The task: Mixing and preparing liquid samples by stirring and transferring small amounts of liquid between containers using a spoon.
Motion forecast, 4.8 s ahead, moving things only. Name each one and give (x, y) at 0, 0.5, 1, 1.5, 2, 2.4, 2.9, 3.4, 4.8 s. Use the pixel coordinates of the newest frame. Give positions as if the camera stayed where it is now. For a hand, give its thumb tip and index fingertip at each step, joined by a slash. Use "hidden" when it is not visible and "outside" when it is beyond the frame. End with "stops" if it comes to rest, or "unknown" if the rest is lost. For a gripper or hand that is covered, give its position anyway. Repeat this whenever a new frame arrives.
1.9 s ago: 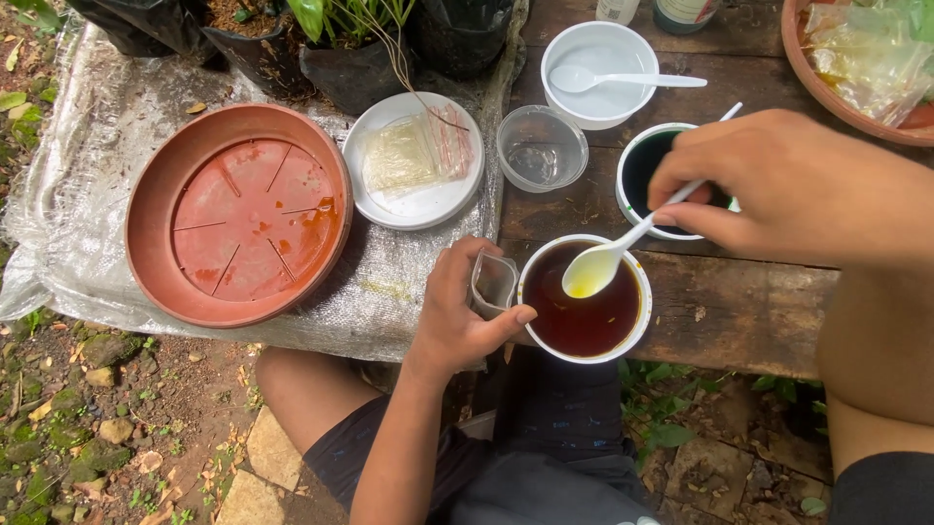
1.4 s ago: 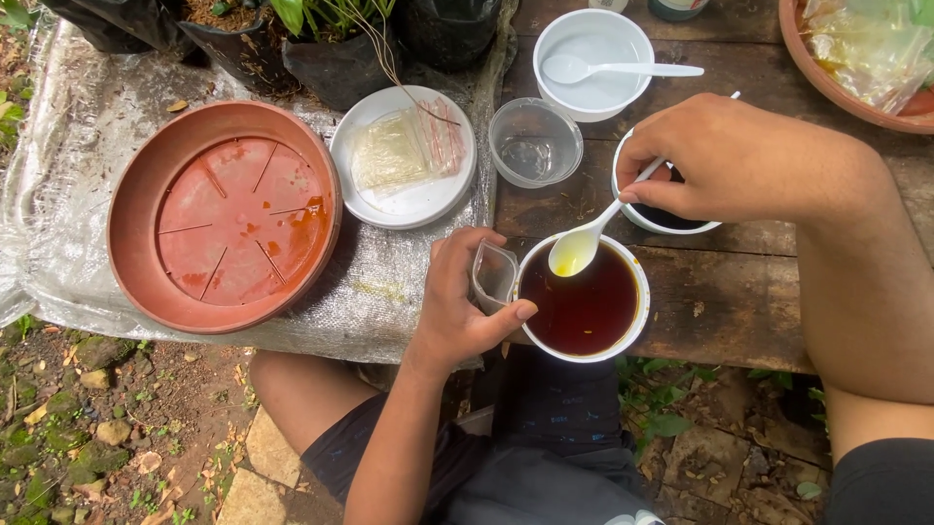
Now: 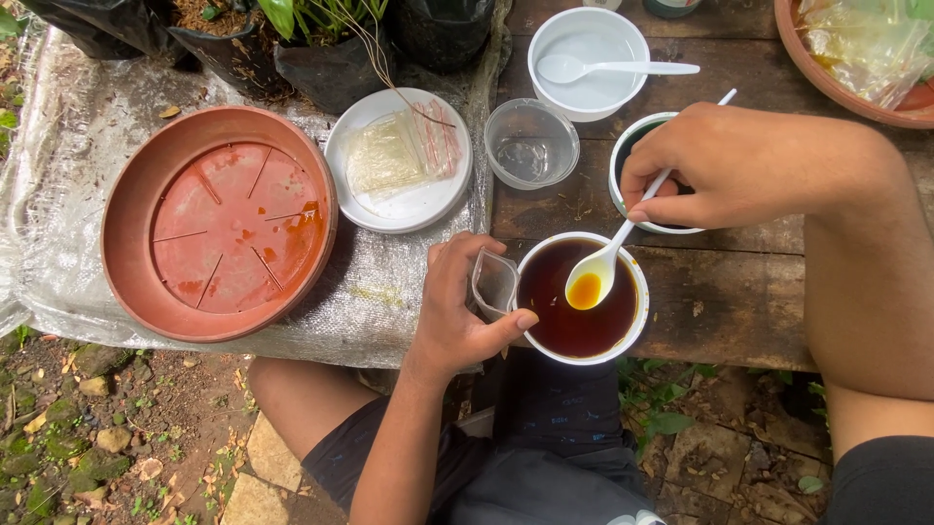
white plastic spoon with yellow stain: (619, 241) (627, 217) (597, 238) (561, 271) (545, 280) (559, 284) (596, 262) (615, 216) (617, 251)
small clear zip bag: (493, 283) (509, 293) (518, 298) (528, 292) (530, 295) (531, 289) (507, 296) (476, 289) (214, 338)
left hand: (534, 317)/(501, 253) (562, 322)/(511, 265) (576, 315)/(512, 262) (582, 311)/(523, 266) (570, 303)/(526, 267) (567, 300)/(522, 261) (564, 309)/(511, 268) (507, 318)/(494, 263) (33, 388)/(243, 301)
right hand: (636, 206)/(643, 223) (662, 192)/(662, 191) (633, 230)/(634, 213) (573, 267)/(597, 270) (577, 257)/(604, 298) (575, 269)/(622, 309) (629, 257)/(641, 236) (648, 201)/(646, 196) (642, 239)/(654, 233)

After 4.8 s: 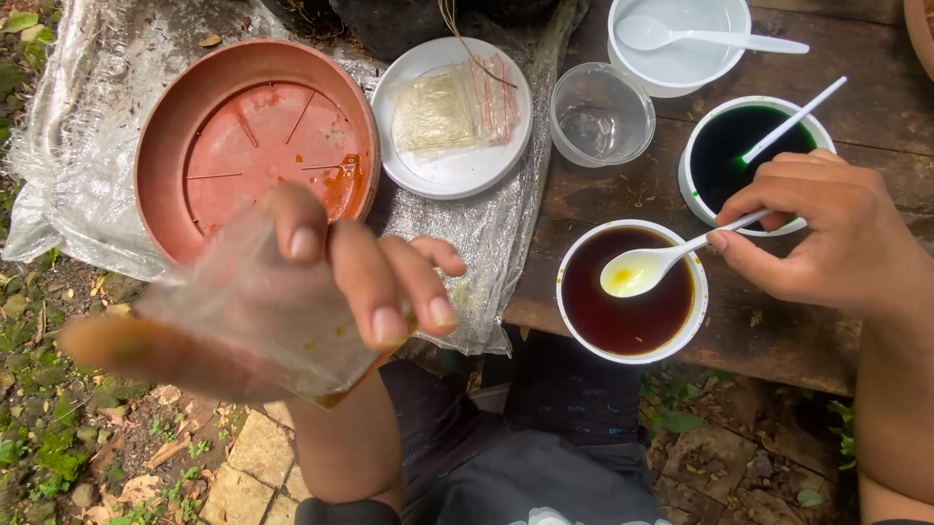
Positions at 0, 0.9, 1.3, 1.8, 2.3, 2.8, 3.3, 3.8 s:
white plastic spoon with yellow stain: (684, 248) (650, 271) (650, 271) (650, 271) (650, 271) (650, 271) (650, 271) (644, 257)
small clear zip bag: (270, 306) (443, 306) (530, 401) (382, 409) (334, 393) (309, 349) (464, 324) (522, 296)
left hand: (71, 340)/(308, 270) (271, 298)/(495, 225) (467, 404)/(630, 346) (508, 464)/(434, 346) (320, 491)/(361, 327) (295, 430)/(324, 285) (494, 380)/(490, 281) (557, 335)/(539, 258)
right hand: (711, 237)/(725, 233) (814, 239)/(829, 159) (525, 276)/(466, 174) (518, 378)/(430, 288) (442, 473)/(354, 409) (417, 484)/(381, 381) (697, 247)/(695, 211) (681, 262)/(688, 232)

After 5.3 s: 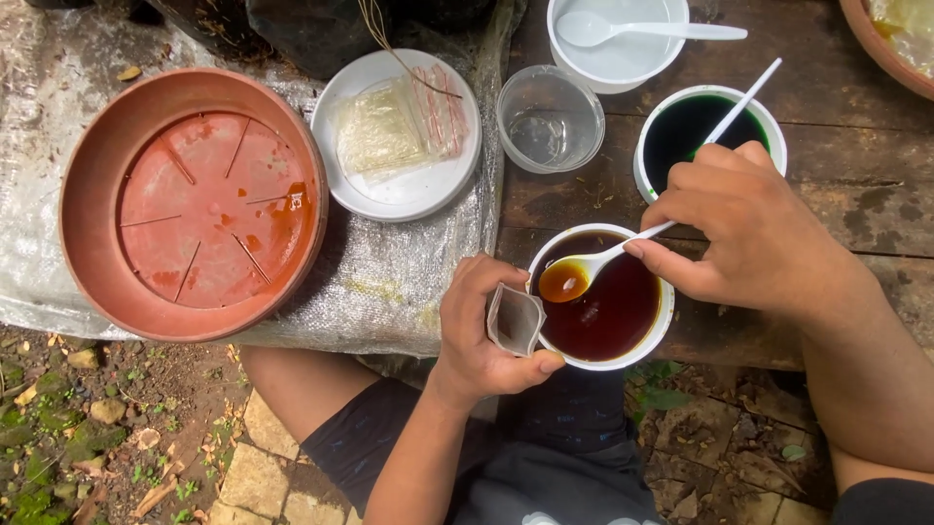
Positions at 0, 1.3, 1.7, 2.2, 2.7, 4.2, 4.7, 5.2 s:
white plastic spoon with yellow stain: (613, 252) (646, 246) (622, 275) (596, 304) (624, 298) (627, 270) stops
small clear zip bag: (514, 319) (527, 314) (528, 314) (541, 314) (535, 313) (528, 310) (528, 306) (527, 300)
left hand: (556, 359)/(520, 282) (574, 364)/(530, 281) (590, 351)/(537, 280) (594, 347)/(540, 286) (589, 348)/(540, 287) (579, 347)/(529, 288) (576, 341)/(530, 283) (575, 336)/(529, 275)
right hand: (631, 254)/(654, 233) (679, 215)/(703, 212) (650, 255)/(672, 243) (632, 304)/(652, 279) (677, 291)/(695, 275) unknown

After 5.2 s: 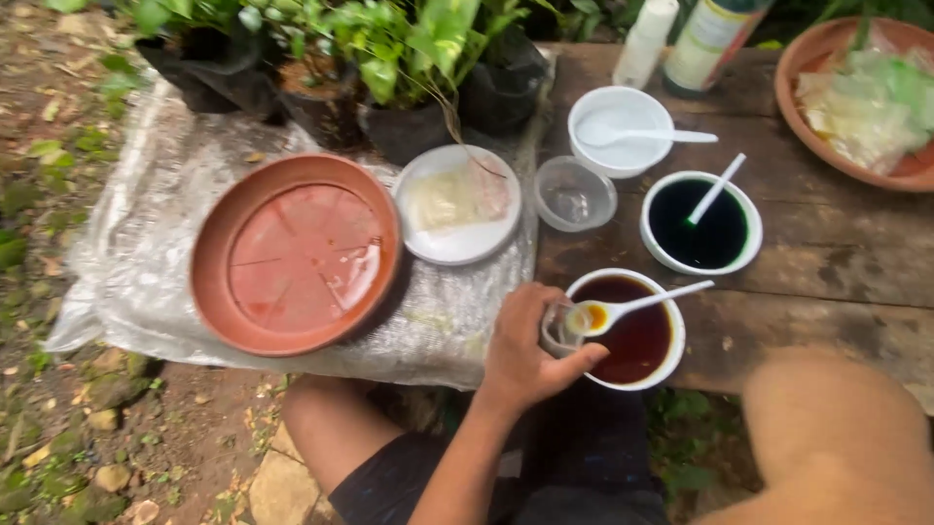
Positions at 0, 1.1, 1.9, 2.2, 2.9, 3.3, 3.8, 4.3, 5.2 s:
white plastic spoon with yellow stain: (639, 303) (633, 309) (645, 299) (648, 292) (659, 280) (658, 272) (628, 283) (613, 297) (616, 301)
right hand: outside (683, 311)/(669, 300) (715, 283)/(672, 305) (669, 288)/(679, 293) (694, 259)/(712, 278) (704, 254)/(700, 258) (672, 272)/(667, 267) (667, 282)/(653, 282) (671, 282)/(663, 286)

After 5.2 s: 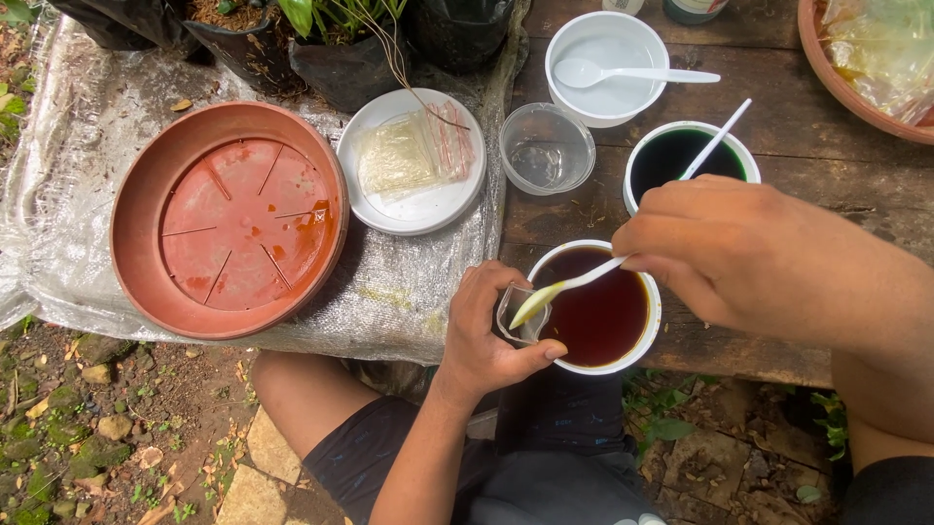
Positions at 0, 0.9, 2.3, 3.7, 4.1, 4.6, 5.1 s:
white plastic spoon with yellow stain: (581, 280) (628, 245) (638, 281) (592, 286) (594, 289) (641, 251) (648, 274)
right hand: (644, 259)/(636, 263) (660, 232)/(674, 247) (640, 270)/(677, 275) (637, 281)/(651, 270) (638, 284)/(652, 273) (675, 240)/(690, 248) (653, 262)/(695, 262)

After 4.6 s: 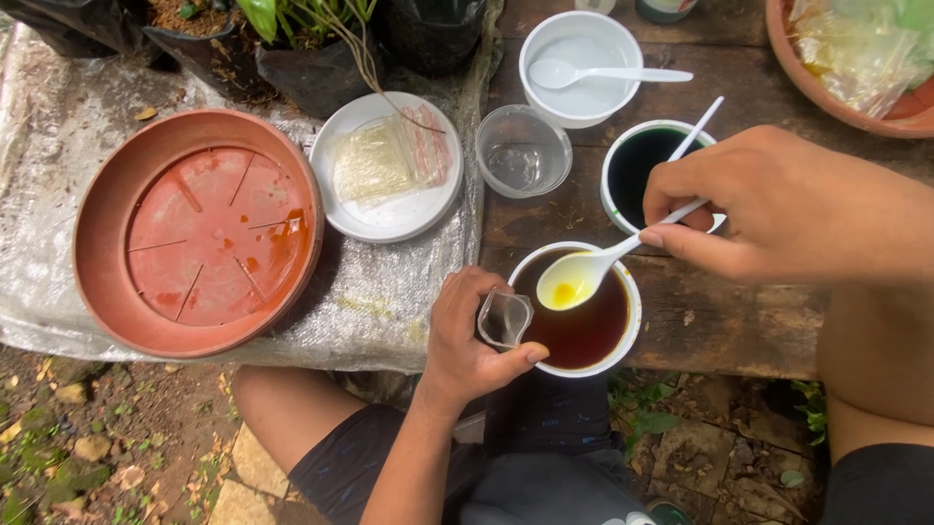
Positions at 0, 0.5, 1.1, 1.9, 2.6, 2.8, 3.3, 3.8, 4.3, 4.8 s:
white plastic spoon with yellow stain: (620, 249) (628, 272) (618, 274) (617, 273) (618, 270) (622, 259) (583, 253) (564, 267) (559, 271) (554, 285)
right hand: (652, 238)/(668, 245) (633, 260)/(673, 259) (624, 268)/(660, 257) (622, 268)/(657, 257) (627, 258)/(665, 255) (634, 248)/(680, 245) (615, 251)/(628, 243) (596, 265)/(606, 248) (594, 269)/(602, 250) (593, 280)/(600, 259)

